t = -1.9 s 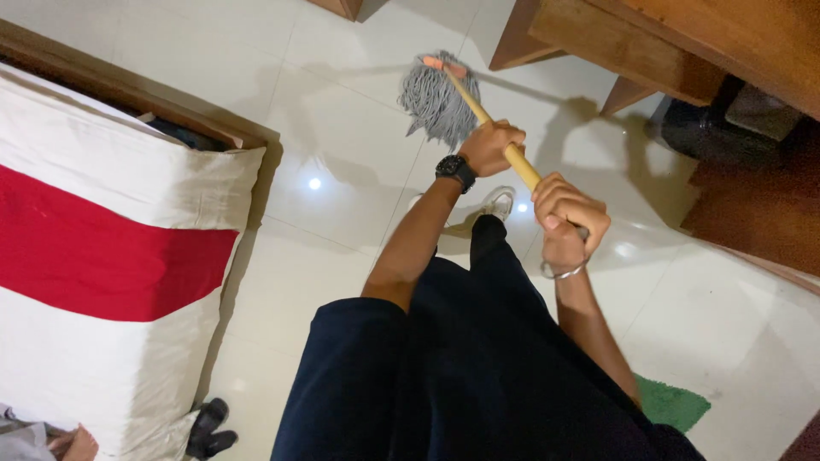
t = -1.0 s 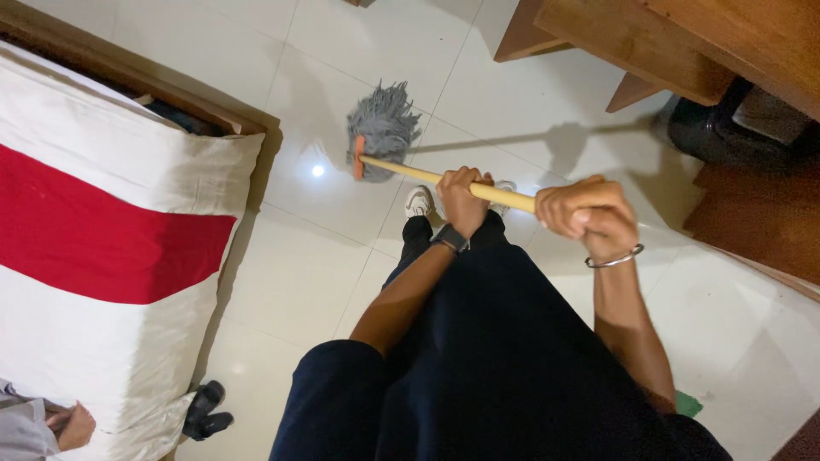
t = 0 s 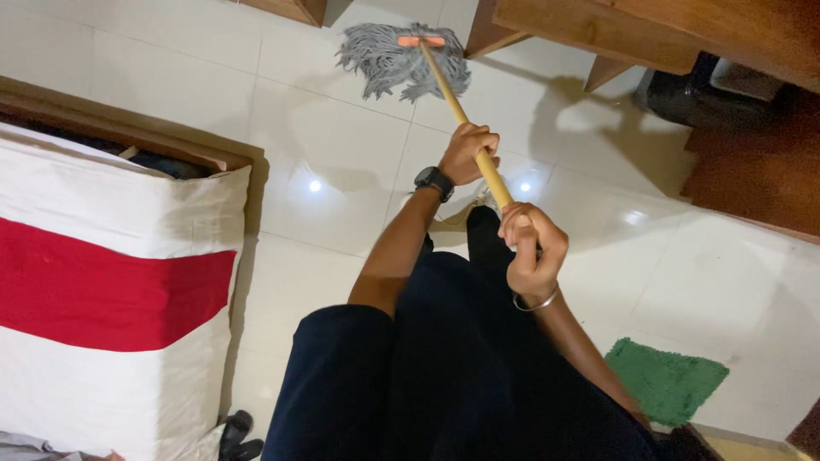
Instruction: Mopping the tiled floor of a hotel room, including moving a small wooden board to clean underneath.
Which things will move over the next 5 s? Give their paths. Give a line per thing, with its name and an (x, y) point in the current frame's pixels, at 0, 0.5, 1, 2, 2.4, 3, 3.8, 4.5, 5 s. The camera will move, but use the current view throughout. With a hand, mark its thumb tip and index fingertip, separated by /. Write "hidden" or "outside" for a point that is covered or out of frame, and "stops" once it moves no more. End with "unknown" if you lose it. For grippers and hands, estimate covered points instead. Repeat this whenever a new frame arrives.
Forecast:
string mop with yellow handle: (429, 58) (441, 116) (447, 57) outside outside outside outside outside (522, 20)
small wooden stool: (587, 32) (587, 32) (587, 32) outside outside outside outside (571, 3) (559, 49)
left hand: (507, 163)/(484, 157) (518, 171)/(498, 172) (487, 28)/(479, 21) outside outside outside outside outside (536, 17)/(525, 28)
right hand: (525, 212)/(511, 246) (551, 183)/(537, 227) (496, 68)/(497, 63) outside outside outside (549, 33)/(552, 37) (531, 69)/(532, 71) (521, 106)/(525, 110)

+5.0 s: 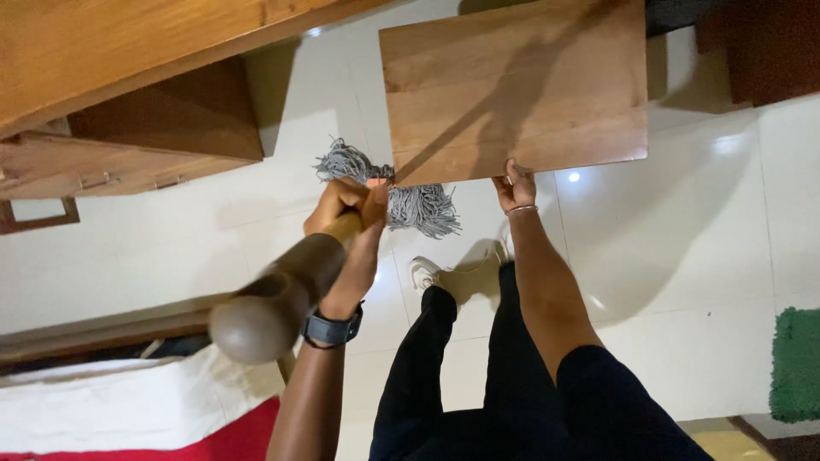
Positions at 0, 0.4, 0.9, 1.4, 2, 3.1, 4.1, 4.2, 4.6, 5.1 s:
string mop with yellow handle: (359, 205) (394, 184) (401, 197) (410, 215) (405, 235) (278, 254) (219, 67) (211, 96) (221, 111) (280, 32)
small wooden stool: (515, 90) (523, 112) (535, 137) (546, 187) (539, 214) (493, 197) stops
left hand: (379, 187)/(370, 211) (412, 174)/(403, 213) (417, 195)/(396, 231) (417, 211)/(397, 243) (437, 227)/(419, 254) (374, 251)/(359, 273) (323, 200)/(311, 191) (316, 209)/(302, 207) (322, 190)/(314, 190) (353, 163)/(355, 145)
right hand: (511, 158)/(519, 158) (513, 176)/(521, 175) (534, 200)/(540, 198) (550, 251)/(555, 246) (542, 273)/(542, 269) (295, 435)/(358, 435) (238, 240)/(259, 259) (221, 252)/(242, 280) (165, 237)/(188, 269) (312, 166)/(318, 188)

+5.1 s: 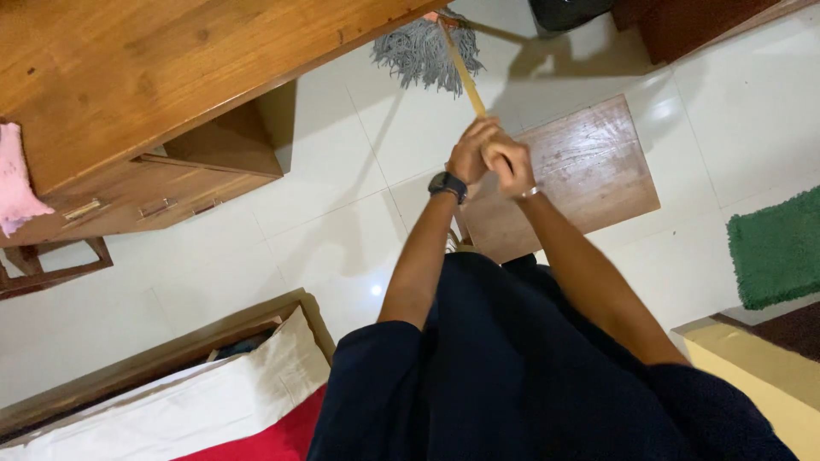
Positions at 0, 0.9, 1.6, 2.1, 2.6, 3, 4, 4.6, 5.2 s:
string mop with yellow handle: (450, 45) (484, 78) (444, 147) (428, 187) (451, 171) (466, 118) (435, 100) (357, 63) (382, 47)
left hand: (496, 151)/(499, 134) (547, 146)/(543, 143) (521, 178)/(508, 192) (618, 244)/(584, 249) (596, 228)/(580, 238) (546, 164)/(535, 176) (533, 150)/(521, 153) (417, 114)/(413, 122) (451, 90)/(443, 107)
right hand: (488, 150)/(492, 169) (580, 177)/(572, 200) (568, 237)/(567, 258) (730, 440)/(765, 457) (703, 408)/(705, 399) (553, 240)/(562, 247) (563, 189)/(575, 203) (405, 171)/(425, 173) (449, 150)/(467, 158)

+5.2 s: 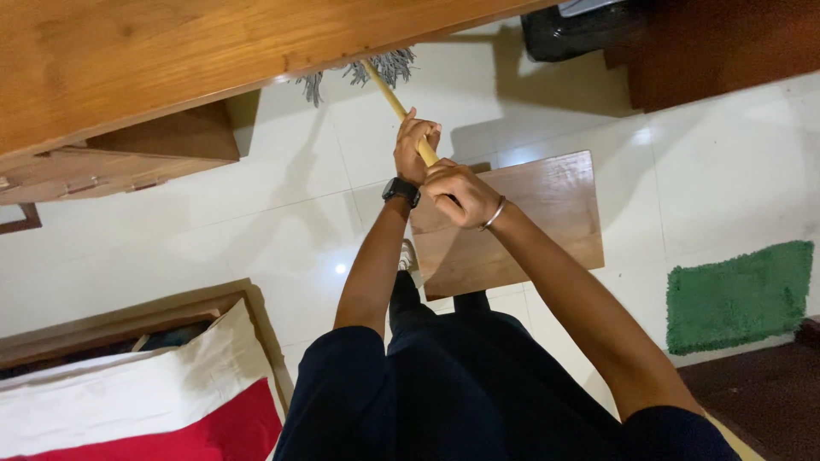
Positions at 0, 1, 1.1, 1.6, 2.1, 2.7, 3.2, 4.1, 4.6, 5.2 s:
string mop with yellow handle: (374, 74) (540, 90) (542, 101) (508, 165) (404, 221) (372, 239) (468, 207) (499, 205) (404, 197) (438, 287)
left hand: (439, 125)/(430, 141) (578, 182)/(559, 184) (586, 188)/(569, 189) (599, 203)/(588, 205) (525, 210)/(521, 209) (496, 229)/(490, 236) (569, 240)/(551, 246) (614, 245)/(604, 245) (509, 227)/(502, 227) (528, 232)/(522, 238)
right hand: (431, 193)/(449, 203) (601, 224)/(596, 246) (614, 227)/(608, 248) (696, 211)/(663, 232) (656, 198)/(615, 217) (566, 244)/(561, 265) (598, 286)/(596, 307) (735, 277)/(709, 296) (578, 266)/(573, 283) (582, 233)/(582, 258)

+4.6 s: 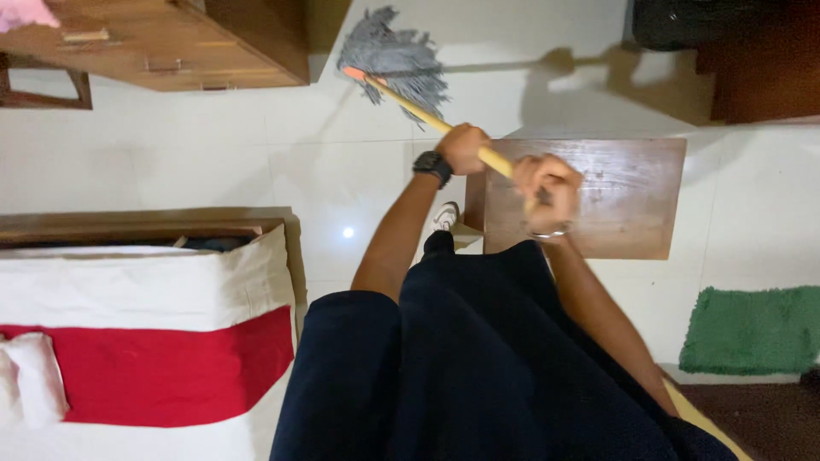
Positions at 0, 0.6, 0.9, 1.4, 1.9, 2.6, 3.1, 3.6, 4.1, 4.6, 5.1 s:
string mop with yellow handle: (387, 90) (401, 180) (393, 227) (386, 182) (310, 176) (311, 241) (434, 211) (581, 150) (604, 191) (512, 188) (406, 186)
left hand: (490, 159)/(484, 159) (505, 155)/(498, 160) (504, 162)/(506, 171) (501, 136)/(493, 146) (391, 144)/(388, 149) (419, 212)/(418, 217) (550, 187)/(542, 199) (632, 215)/(611, 222) (654, 249)/(643, 241) (640, 238)/(629, 241) (544, 197)/(542, 197)
right hand: (542, 173)/(533, 190) (547, 109)/(543, 145) (553, 93)/(549, 132) (502, 136)/(525, 158) (380, 175)/(385, 187) (435, 236)/(455, 248) (582, 236)/(607, 256) (629, 268)/(635, 293) (683, 259)/(662, 273) (799, 263)/(755, 267) (663, 177)/(637, 200)

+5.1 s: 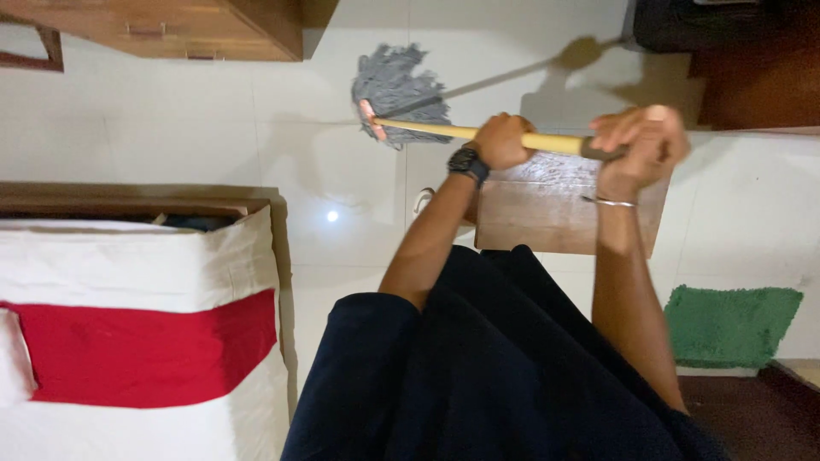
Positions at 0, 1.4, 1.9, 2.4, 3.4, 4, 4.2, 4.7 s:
string mop with yellow handle: (396, 124) (443, 104) (442, 105) (422, 177) (328, 186) (394, 99) (439, 94) (451, 134)
left hand: (531, 150)/(529, 151) (538, 126)/(529, 129) (527, 113)/(515, 116) (547, 171)/(534, 176) (400, 182)/(397, 198) (503, 161)/(490, 162) (520, 178)/(506, 170) (539, 175)/(516, 172)
right hand: (658, 111)/(630, 137) (546, 125)/(552, 157) (547, 74)/(547, 109) (644, 108)/(648, 140) (429, 267)/(449, 271) (523, 200)/(533, 231) (520, 222)/(530, 256) (553, 193)/(559, 230)

